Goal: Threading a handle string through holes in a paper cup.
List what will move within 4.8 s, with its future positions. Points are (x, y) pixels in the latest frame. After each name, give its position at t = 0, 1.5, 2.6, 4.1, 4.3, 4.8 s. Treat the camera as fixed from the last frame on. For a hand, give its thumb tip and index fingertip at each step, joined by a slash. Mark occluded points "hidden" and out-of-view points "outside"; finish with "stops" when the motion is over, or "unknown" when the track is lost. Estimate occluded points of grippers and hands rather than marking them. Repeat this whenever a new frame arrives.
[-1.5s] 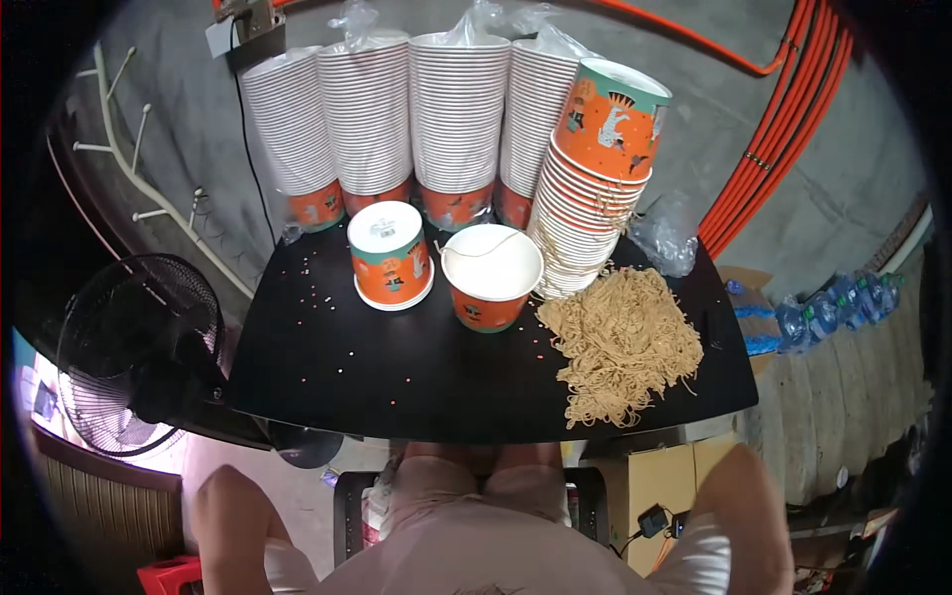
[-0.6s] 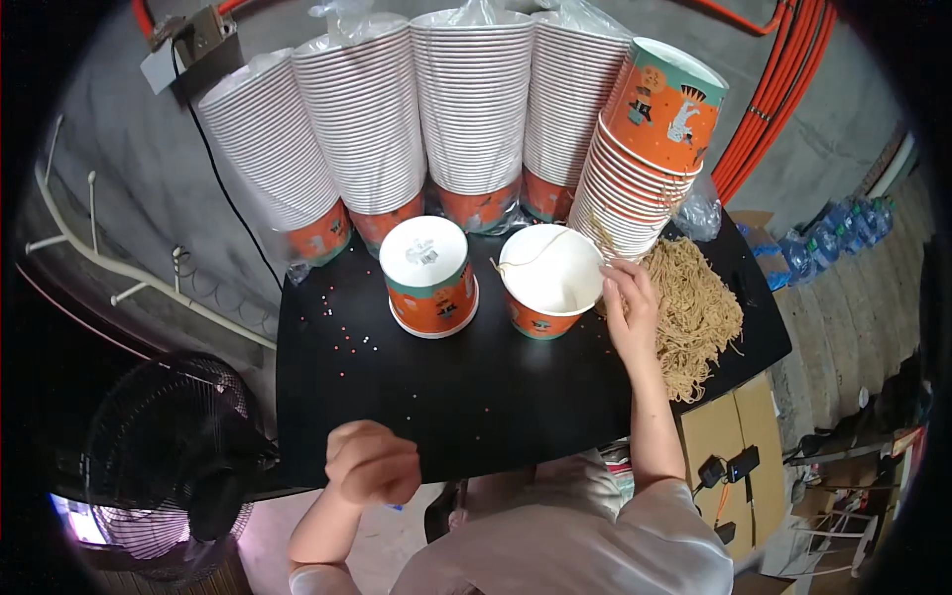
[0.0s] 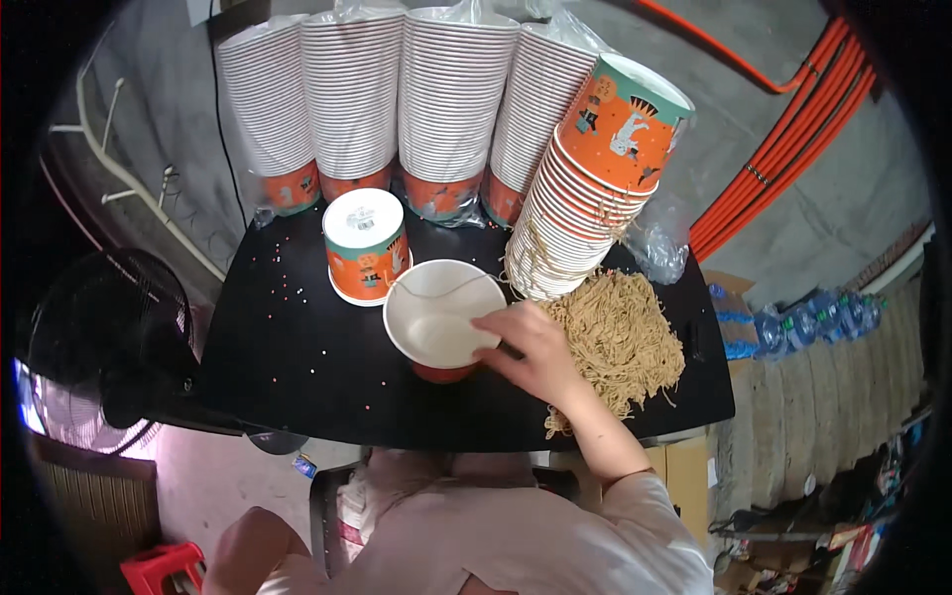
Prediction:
orange Halloween paper cup: (443, 320) (442, 317) (442, 317) (429, 250) (435, 254) (459, 269)
tan handle string: (443, 293) (496, 313) (457, 364) (433, 195) (435, 193) (453, 198)
left hand: outside (517, 364)/(521, 363) (418, 441)/(419, 455) (437, 286)/(441, 252) (446, 280)/(450, 251) (456, 273)/(462, 250)
right hand: (491, 338)/(487, 319) (542, 331)/(534, 312) (441, 453)/(444, 445) (484, 258)/(487, 246) (494, 256)/(492, 242) (503, 258)/(506, 241)

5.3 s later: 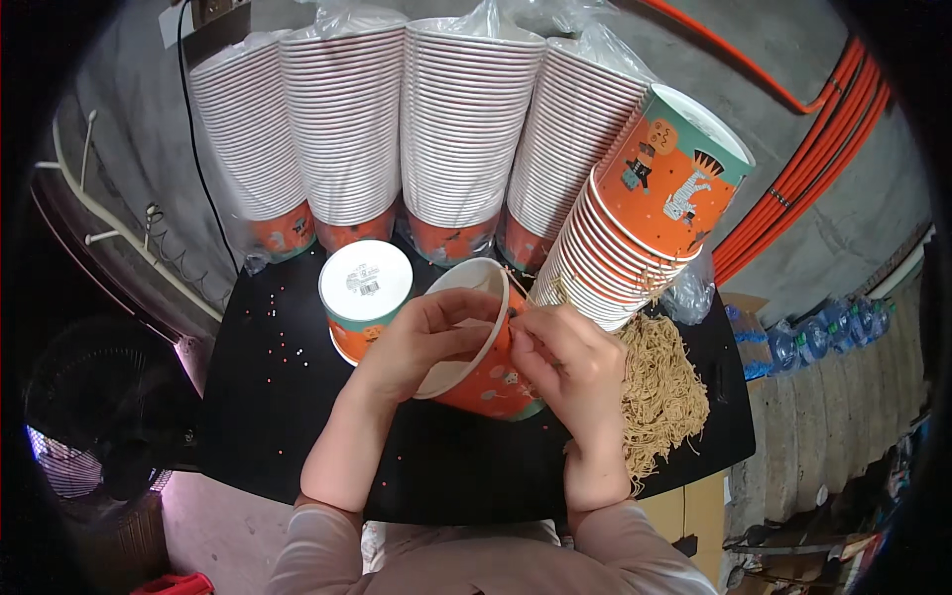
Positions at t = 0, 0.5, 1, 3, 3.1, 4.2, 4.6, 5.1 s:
orange Halloween paper cup: (479, 342) (457, 341) (458, 350) (482, 403) (482, 400) (469, 394) (485, 367) (459, 431)
tan handle string: (515, 278) (499, 289) (505, 294) (503, 358) (500, 357) (492, 354) (499, 349) (456, 418)
left hand: (487, 334)/(498, 306) (493, 332)/(497, 316) (478, 334)/(480, 325) (489, 350)/(490, 341) (488, 351)/(489, 341) (483, 337)/(487, 349) (482, 333)/(487, 330) (440, 408)/(445, 398)
right hand: (523, 341)/(529, 328) (517, 324)/(512, 311) (518, 334)/(515, 315) (529, 358)/(524, 343) (533, 356)/(530, 341) (523, 348)/(530, 338) (511, 336)/(513, 330) (465, 395)/(463, 386)

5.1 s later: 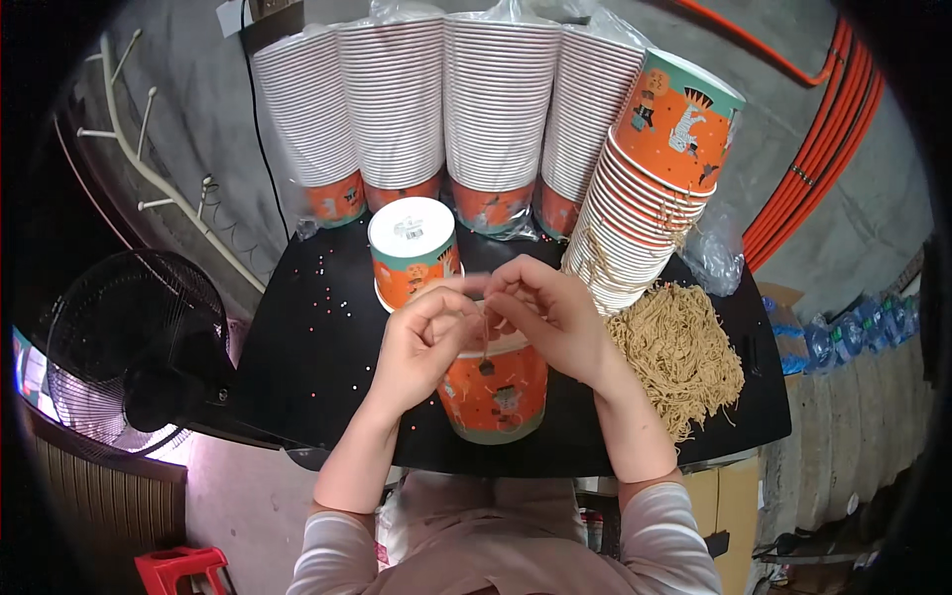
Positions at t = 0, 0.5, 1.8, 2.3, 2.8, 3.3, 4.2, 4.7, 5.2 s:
orange Halloween paper cup: (489, 369) (491, 388) (499, 327) (496, 319) (495, 318) (494, 315) (512, 315) stops
tan handle string: (485, 327) (483, 348) (541, 317) (542, 324) (545, 324) (536, 329) (547, 320) stops
left hand: (470, 318)/(476, 311) (467, 331)/(461, 333) (534, 331)/(529, 328) (511, 342)/(530, 334) (530, 345)/(540, 331) (519, 340)/(529, 329) (537, 312)/(540, 320) (531, 329)/(537, 323) (534, 324)/(544, 323)
right hand: (493, 300)/(492, 293) (489, 333)/(497, 323) (548, 315)/(542, 317) (550, 325)/(547, 319) (552, 320)/(549, 314) (542, 331)/(542, 322) (551, 329)/(569, 317) (549, 327)/(561, 313) (550, 331)/(562, 321)

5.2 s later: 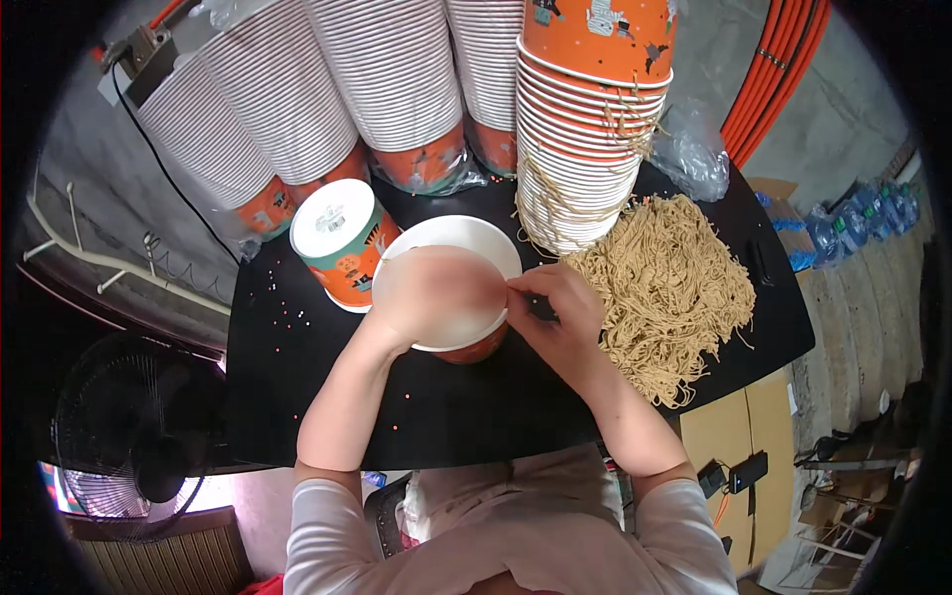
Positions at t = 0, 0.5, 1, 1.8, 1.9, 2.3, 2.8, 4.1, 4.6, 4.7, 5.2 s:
orange Halloween paper cup: (449, 289) (449, 289) (449, 289) (449, 289) (449, 289) (449, 289) (456, 309) stops
tan handle string: (506, 287) (506, 298) (501, 307) (506, 301) (505, 297) (499, 296) (487, 300) (491, 304) stops
left hand: (485, 292)/(498, 287) (497, 304)/(503, 300) (498, 300)/(506, 295) (498, 289)/(502, 295) (498, 290)/(502, 293) (487, 300)/(483, 299) (471, 305)/(465, 304) (475, 310)/(476, 307) (488, 312)/(478, 313) (485, 310)/(474, 312) (481, 308)/(476, 305)
right hand: (510, 293)/(517, 281) (508, 301)/(519, 292) (511, 301)/(520, 293) (507, 301)/(516, 289) (505, 300)/(515, 284) (499, 304)/(509, 286) (495, 309)/(496, 298) (504, 306)/(505, 290) (506, 309)/(508, 298) (504, 311)/(508, 300) (502, 314)/(501, 296)

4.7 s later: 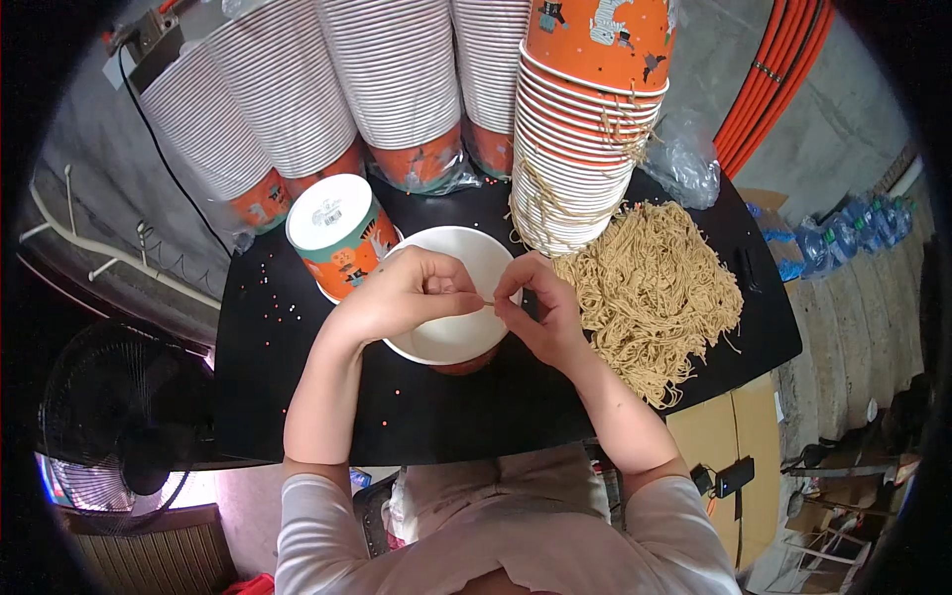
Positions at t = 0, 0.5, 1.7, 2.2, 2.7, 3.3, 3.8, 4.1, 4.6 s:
tan handle string: (489, 302) (487, 301) (470, 297) (473, 297) (483, 292) (487, 304) (490, 294) (491, 300) (448, 275)
left hand: (478, 306)/(467, 308) (475, 304)/(469, 301) (448, 299)/(444, 300) (456, 297)/(453, 300) (473, 296)/(471, 294) (471, 308)/(466, 302) (474, 306)/(470, 294) (475, 305)/(469, 297) (390, 245)/(396, 256)

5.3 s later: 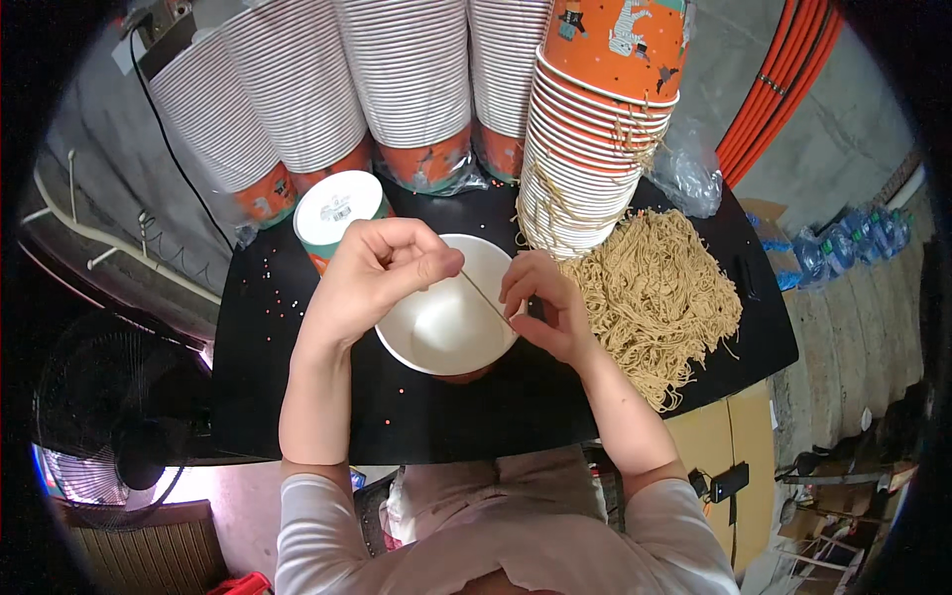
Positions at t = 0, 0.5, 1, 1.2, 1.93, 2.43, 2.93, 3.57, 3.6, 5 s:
orange Halloween paper cup: (448, 308) (442, 312) (439, 311) (439, 310) (421, 275) (808, 217) outside (611, 13) stops
tan handle string: (474, 286) (468, 281) (464, 282) (458, 272) (410, 327) hidden hidden hidden hidden hidden
short stack of nested orange paper cups: (339, 217) (339, 217) (339, 217) (339, 217) (339, 217) (339, 217) (339, 217) (339, 217) (339, 217) (390, 169)
left hand: (455, 256)/(448, 269) (446, 253)/(449, 261) (448, 251)/(449, 259) (436, 235)/(436, 248) (355, 307)/(353, 308) (441, 537)/(476, 581) outside (186, 484)/(175, 481) (166, 405)/(156, 394) (310, 201)/(310, 173)
right hand: (510, 323)/(515, 313) (502, 336)/(509, 323) (497, 345)/(504, 334) (501, 339)/(505, 319) (544, 257)/(448, 283) (851, 314)/(845, 246) unknown

